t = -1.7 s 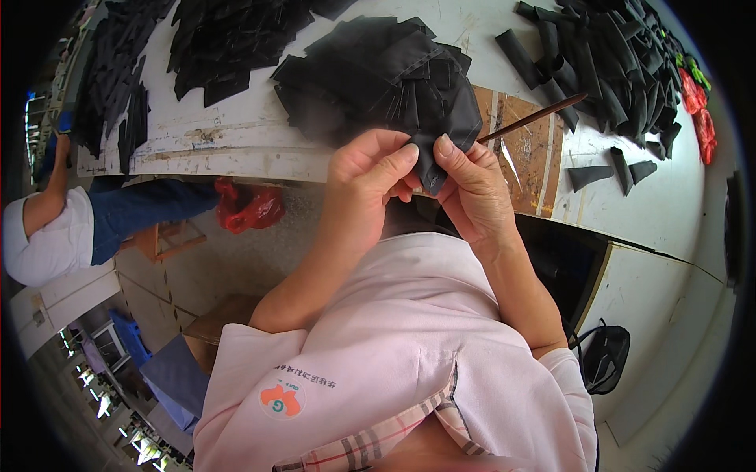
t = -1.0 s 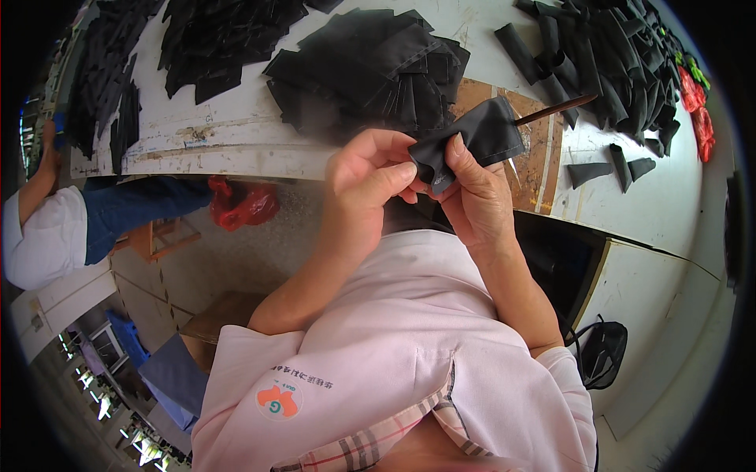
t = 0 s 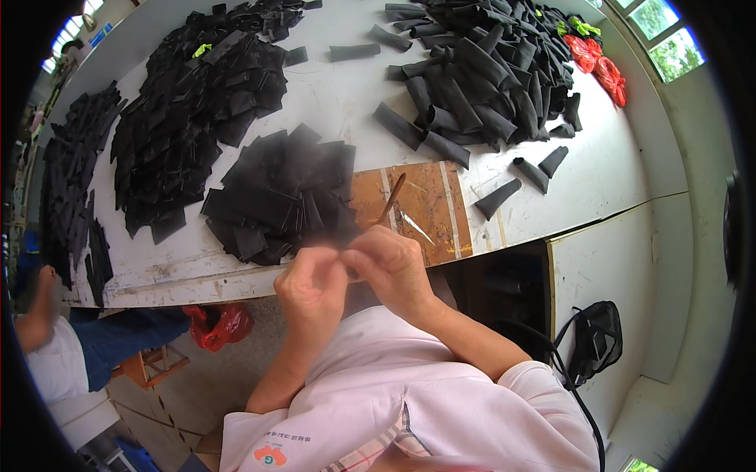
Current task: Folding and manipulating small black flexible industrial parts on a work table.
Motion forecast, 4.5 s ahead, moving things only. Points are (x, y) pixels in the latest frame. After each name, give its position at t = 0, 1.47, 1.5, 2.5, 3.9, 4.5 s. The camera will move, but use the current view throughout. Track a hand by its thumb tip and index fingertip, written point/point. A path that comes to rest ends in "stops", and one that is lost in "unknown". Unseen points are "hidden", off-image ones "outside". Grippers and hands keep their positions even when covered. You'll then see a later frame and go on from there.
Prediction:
black fabric sleeve: (343, 240) (388, 227) (388, 222) (388, 199) (411, 194) (504, 48)
left hand: (340, 259)/(336, 259) (379, 221)/(370, 214) (377, 213)/(366, 206) (366, 177)/(352, 146) (408, 189)/(412, 174) (303, 163)/(290, 151)
right hand: (343, 267)/(352, 252) (400, 211)/(410, 221) (399, 205)/(411, 215) (392, 179)/(395, 196) (395, 209)/(397, 206) (482, 67)/(436, 97)

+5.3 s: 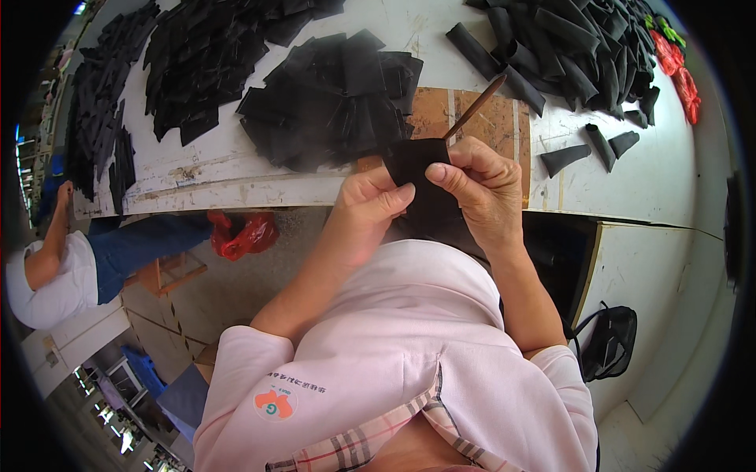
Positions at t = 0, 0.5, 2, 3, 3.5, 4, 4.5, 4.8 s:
black fabric sleeve: (419, 175) (431, 211) (413, 169) (424, 151) (459, 187) (467, 115) (467, 120) (486, 115)
left hand: (406, 190)/(425, 171) (416, 178)/(421, 170) (393, 174)/(395, 170) (407, 158)/(410, 145) (453, 176)/(463, 161) (431, 103)/(454, 98) (457, 118)/(445, 82) (477, 105)/(483, 88)
right hand: (430, 173)/(436, 172) (430, 195)/(437, 187) (418, 187)/(440, 154) (435, 157)/(431, 164) (473, 165)/(474, 172) (485, 104)/(479, 130) (467, 105)/(459, 128) (491, 116)/(489, 98)

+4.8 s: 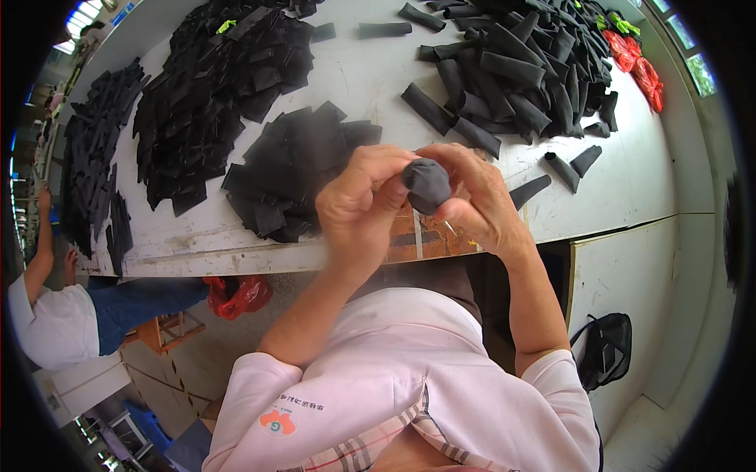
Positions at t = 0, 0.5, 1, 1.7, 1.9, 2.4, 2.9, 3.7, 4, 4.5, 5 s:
black fabric sleeve: (426, 185) (426, 166) (430, 183) (403, 185) (499, 113) hidden hidden hidden hidden hidden hidden
black fabric sleeve: hidden hidden hidden hidden hidden (331, 142) (400, 245) (395, 243) (390, 248) (368, 209) (376, 213)
left hand: (416, 181)/(420, 164) (441, 188)/(444, 171) (450, 197)/(451, 184) (358, 164)/(379, 160) (328, 135)/(321, 128) (320, 145)/(317, 136) (379, 244)/(372, 222) (373, 238)/(382, 239) (375, 244)/(382, 242) (376, 235)/(373, 231) (364, 235)/(360, 222)
right hand: (431, 185)/(432, 164) (416, 202)/(412, 192) (410, 207)/(416, 206) (405, 209)/(417, 208) (453, 144)/(443, 179) (401, 237)/(409, 234) (384, 257)/(383, 244) (414, 250)/(412, 239) (394, 263)/(399, 233) (396, 244)/(390, 227) (390, 238)/(389, 246)

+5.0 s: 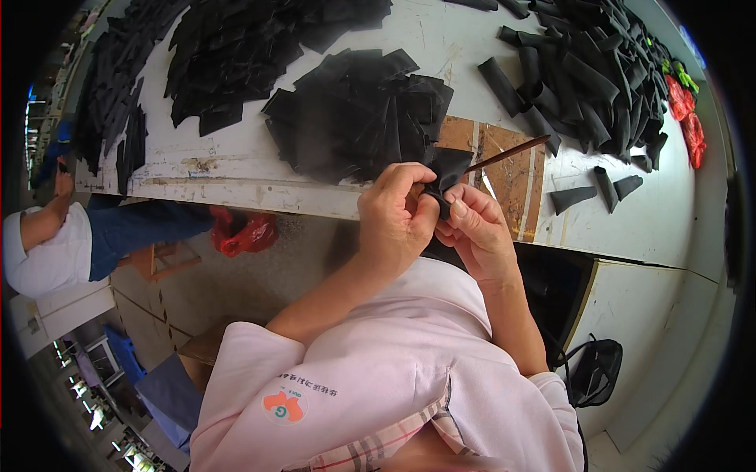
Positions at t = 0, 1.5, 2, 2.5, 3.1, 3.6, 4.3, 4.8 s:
black fabric sleeve: (445, 172) (503, 139) (505, 149) (505, 138) (517, 170) (486, 150) hidden hidden
left hand: (424, 192)/(425, 177) (482, 122)/(514, 107) (501, 145)/(513, 126) (524, 165)/(525, 147) (533, 164)/(539, 147) (471, 125)/(483, 127) (427, 139)/(427, 124) (383, 82)/(388, 81)
right hand: (456, 201)/(451, 210) (528, 115)/(515, 145) (512, 134)/(501, 151) (486, 174)/(498, 169) (491, 169)/(486, 170) (470, 178)/(484, 173) (553, 184)/(526, 203) (500, 213)/(491, 225)

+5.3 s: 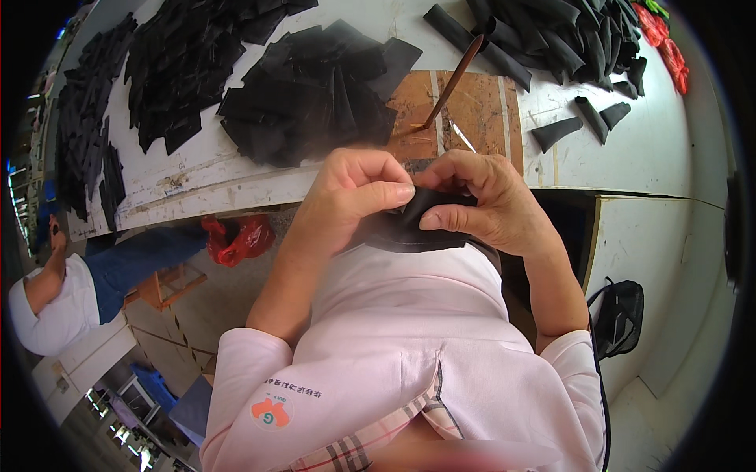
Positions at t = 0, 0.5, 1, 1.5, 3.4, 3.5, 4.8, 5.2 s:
black fabric sleeve: (416, 222) (430, 237) (424, 215) (431, 179) (438, 258) (439, 256) (452, 69) (453, 93)
left hand: (405, 192)/(408, 198) (394, 205)/(401, 194) (396, 205)/(396, 198) (408, 192)/(416, 188) (438, 246)/(461, 200) (439, 253)/(465, 202) (419, 70)/(431, 59) (436, 95)/(446, 50)
right hand: (423, 220)/(431, 184) (434, 228)/(439, 223) (429, 203)/(440, 189) (425, 198)/(432, 197) (467, 188)/(456, 199) (468, 193)/(456, 201) (464, 60)/(454, 87) (456, 61)/(456, 90)

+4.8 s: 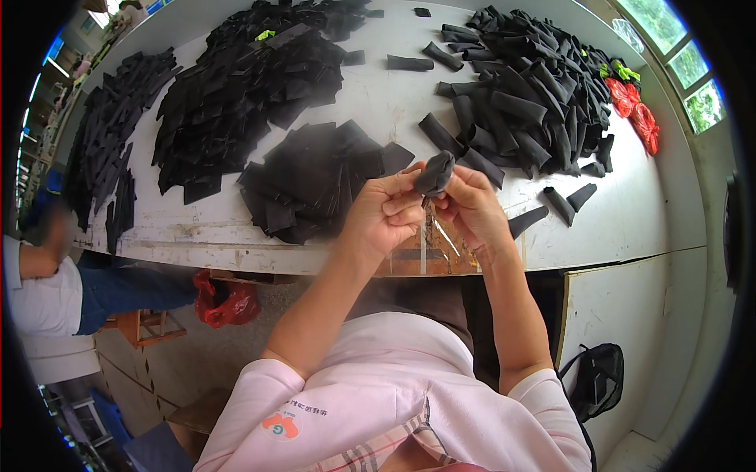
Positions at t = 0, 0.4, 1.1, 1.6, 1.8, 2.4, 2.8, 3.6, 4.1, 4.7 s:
black fabric sleeve: (435, 173) (432, 194) (419, 167) (456, 170) (443, 180) (418, 178) (418, 166) hidden hidden hidden
black fabric sleeve: hidden hidden hidden hidden hidden hidden hidden (387, 194) (417, 246) (423, 249)
left hand: (410, 174)/(420, 165) (420, 195)/(430, 160) (405, 175)/(408, 161) (465, 188)/(462, 169) (447, 189)/(444, 181) (387, 154)/(398, 150) (400, 154)/(405, 155) (372, 179)/(380, 184) (387, 268)/(390, 250) (400, 276)/(401, 261)
right hand: (444, 166)/(436, 188) (437, 169)/(435, 191) (421, 204)/(437, 192) (439, 192)/(437, 196) (428, 201)/(425, 212) (419, 204)/(426, 205) (425, 193)/(428, 200) (415, 235)/(399, 237) (424, 237)/(413, 239) (431, 238)/(421, 241)

